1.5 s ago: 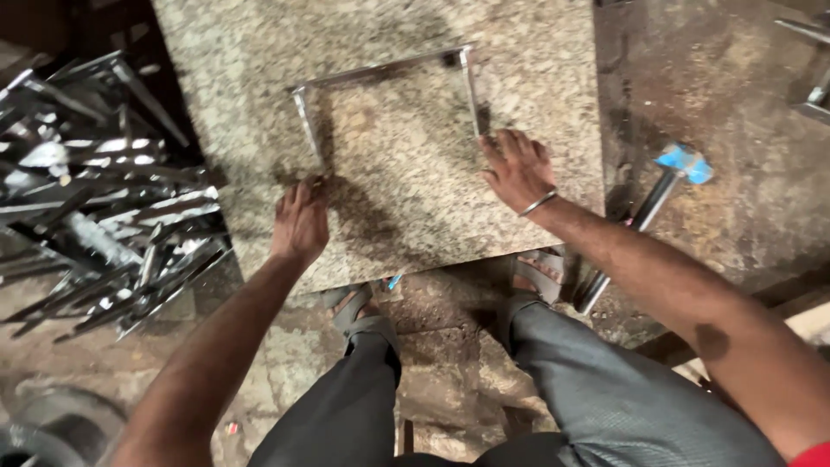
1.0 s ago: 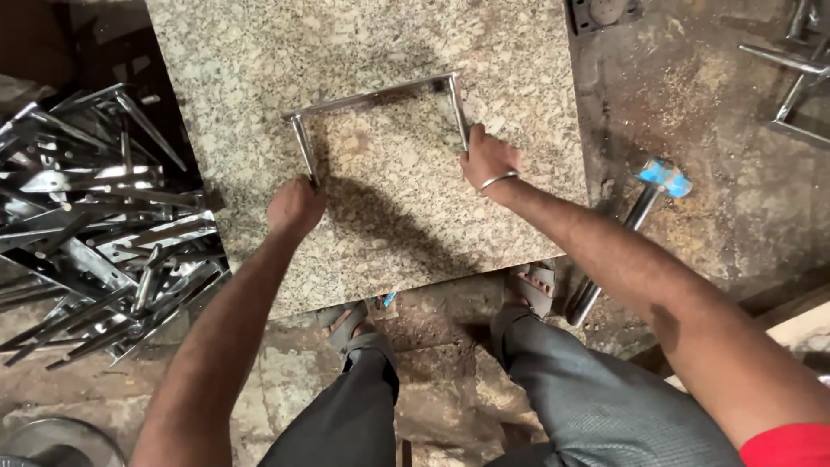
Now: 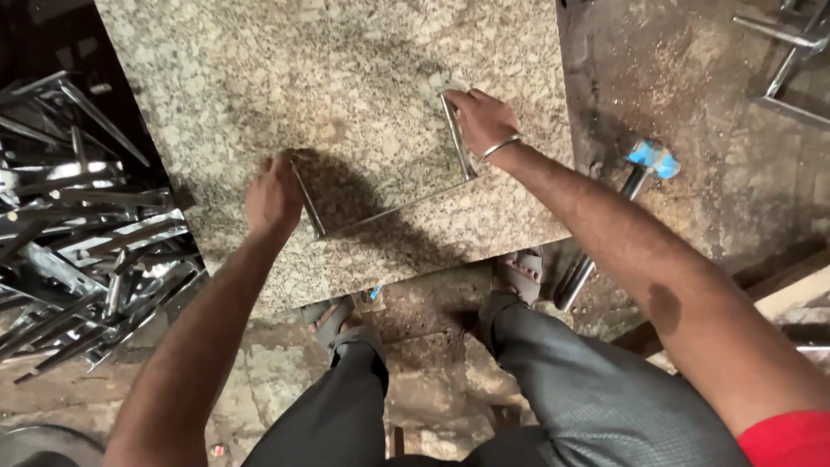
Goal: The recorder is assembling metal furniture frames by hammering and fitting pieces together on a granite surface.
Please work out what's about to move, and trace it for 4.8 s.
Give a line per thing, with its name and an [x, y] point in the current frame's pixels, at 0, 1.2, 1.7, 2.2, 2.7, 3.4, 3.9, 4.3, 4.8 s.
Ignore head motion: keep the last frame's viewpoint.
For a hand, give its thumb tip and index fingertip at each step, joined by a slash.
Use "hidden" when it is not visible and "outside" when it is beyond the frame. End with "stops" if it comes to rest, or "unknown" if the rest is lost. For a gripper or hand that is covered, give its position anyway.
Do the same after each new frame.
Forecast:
short steel bracket with two rods: [396, 210] [441, 213] outside hidden hidden hidden hidden hidden hidden
long dark steel bracket with two rods: hidden hidden hidden hidden hidden [48, 219] [38, 271] [30, 309] [23, 279]
left hand: [294, 166]/[285, 152] [298, 207]/[282, 181] unknown
right hand: [463, 111]/[447, 93] [461, 212]/[463, 207] outside [715, 214]/[729, 169] [512, 209]/[500, 175] [534, 222]/[530, 194] [542, 214]/[540, 190] stops

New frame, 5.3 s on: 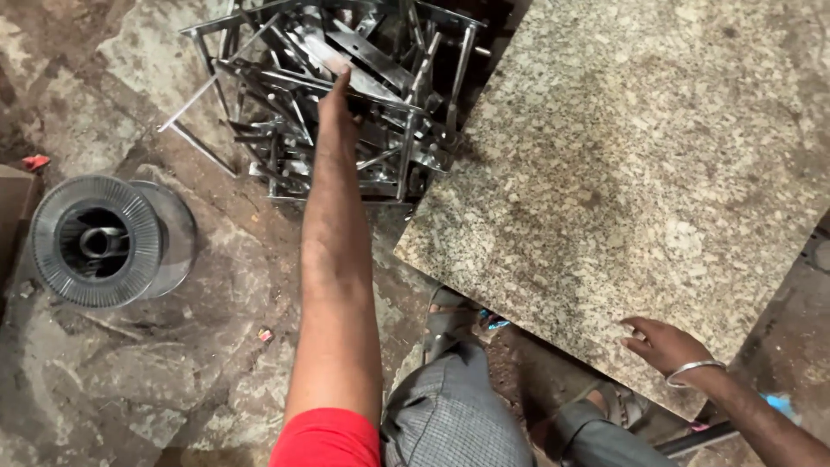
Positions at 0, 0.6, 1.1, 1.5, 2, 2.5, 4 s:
short steel bracket with two rods: hidden hidden hidden hidden [273, 57] hidden [530, 266]
long dark steel bracket with two rods: [327, 86] [307, 139] [325, 158] [367, 220] stops
left hand: [348, 72]/[354, 85] [316, 138]/[324, 151] [373, 205]/[367, 226] [288, 53]/[269, 52] [301, 77]/[275, 77] [160, 50]/[191, 73] [466, 236]/[456, 252]
right hand: [623, 342]/[623, 325] [638, 349]/[640, 332] [635, 343]/[639, 327] [628, 347]/[629, 330] [628, 352]/[630, 333] [639, 350]/[641, 331] [582, 334]/[583, 343]

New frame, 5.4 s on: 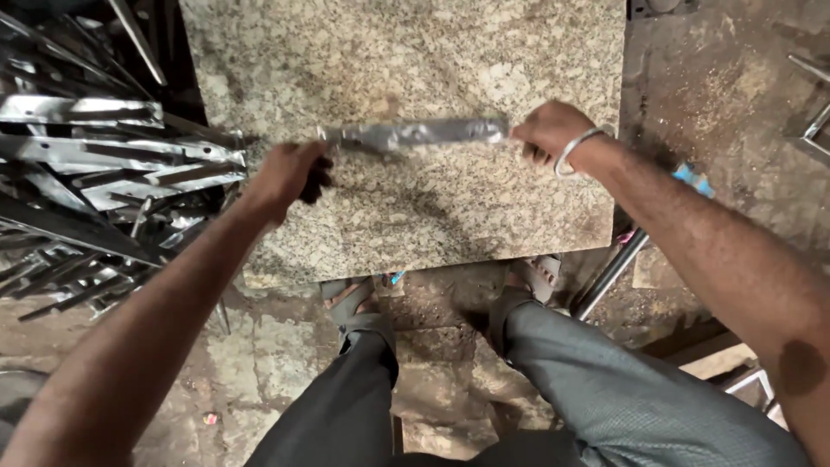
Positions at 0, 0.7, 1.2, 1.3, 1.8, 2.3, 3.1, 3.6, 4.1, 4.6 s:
short steel bracket with two rods: [415, 132] [411, 52] [411, 53] [411, 53] [411, 51] [423, 59] [406, 147] [411, 163] stops
left hand: [324, 141]/[333, 169] [347, 188]/[335, 167] [338, 188]/[340, 167] [336, 186]/[341, 166] [333, 188]/[345, 164] [354, 150]/[335, 153] [305, 66]/[290, 94] [314, 90]/[309, 88] [303, 99]/[321, 82] [299, 108]/[323, 82]
right hand: [512, 133]/[522, 151] [510, 170]/[515, 127] [508, 171]/[505, 132] [507, 172]/[504, 133] [507, 171]/[503, 131] [503, 128]/[519, 116] [491, 55]/[509, 58] [500, 77]/[487, 57] [500, 92]/[480, 67] [506, 97]/[484, 62]

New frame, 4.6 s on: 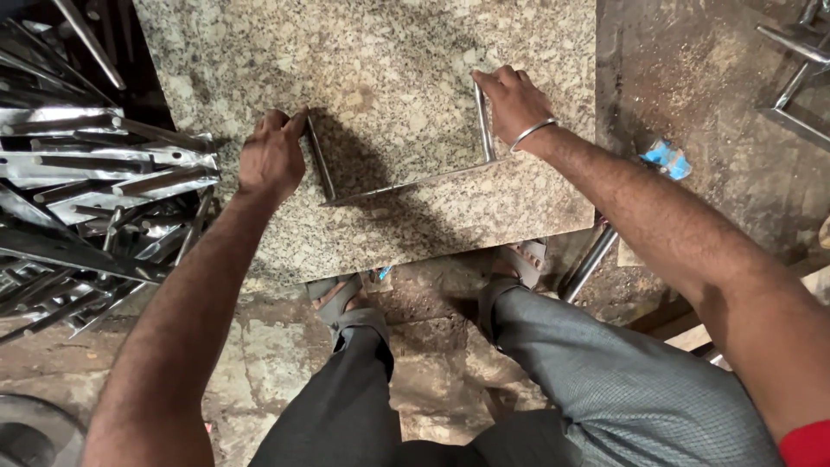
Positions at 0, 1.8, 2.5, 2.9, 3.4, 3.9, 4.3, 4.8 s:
long slotted steel bracket with two rods: hidden hidden hidden outside outside outside [425, 104] [436, 162]
left hand: [279, 141]/[303, 108] [339, 281]/[331, 260] [114, 297]/[98, 289] [89, 236]/[120, 244] [30, 264]/[45, 259] outside [290, 282]/[265, 248] [322, 252]/[307, 225]
right hand: [503, 107]/[476, 71] [628, 233]/[632, 190] [482, 224]/[451, 187] [491, 231]/[461, 191] [488, 236]/[453, 194] [472, 95]/[477, 56] [552, 32]/outside [526, 122]/[530, 111]

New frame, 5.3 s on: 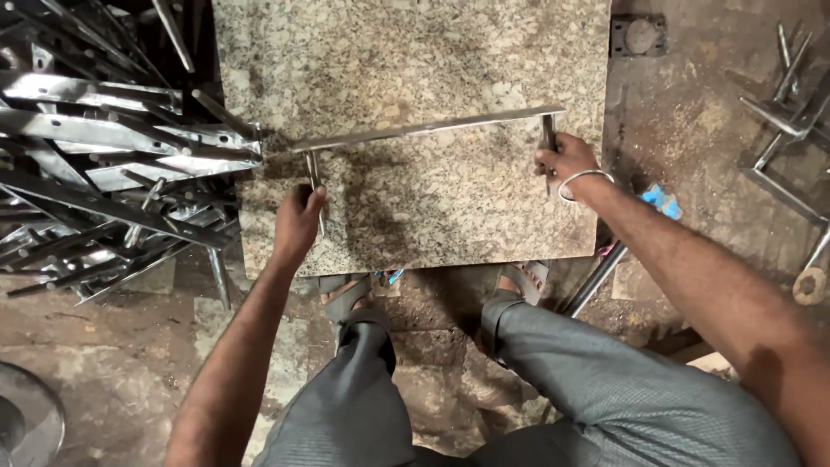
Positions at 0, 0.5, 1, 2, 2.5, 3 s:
long slotted steel bracket with two rods: [428, 128] [396, 79] [480, 73] [414, 106] [422, 109] [423, 112]
left hand: [330, 193]/[317, 192] [460, 210]/[453, 203] [447, 213]/[445, 197] [323, 206]/[310, 200] [319, 223]/[318, 207] [319, 223]/[321, 208]
right hand: [538, 153]/[540, 149] [506, 142]/[493, 155] [597, 100]/[589, 77] [542, 177]/[546, 161] [537, 214]/[542, 180] [539, 216]/[541, 183]

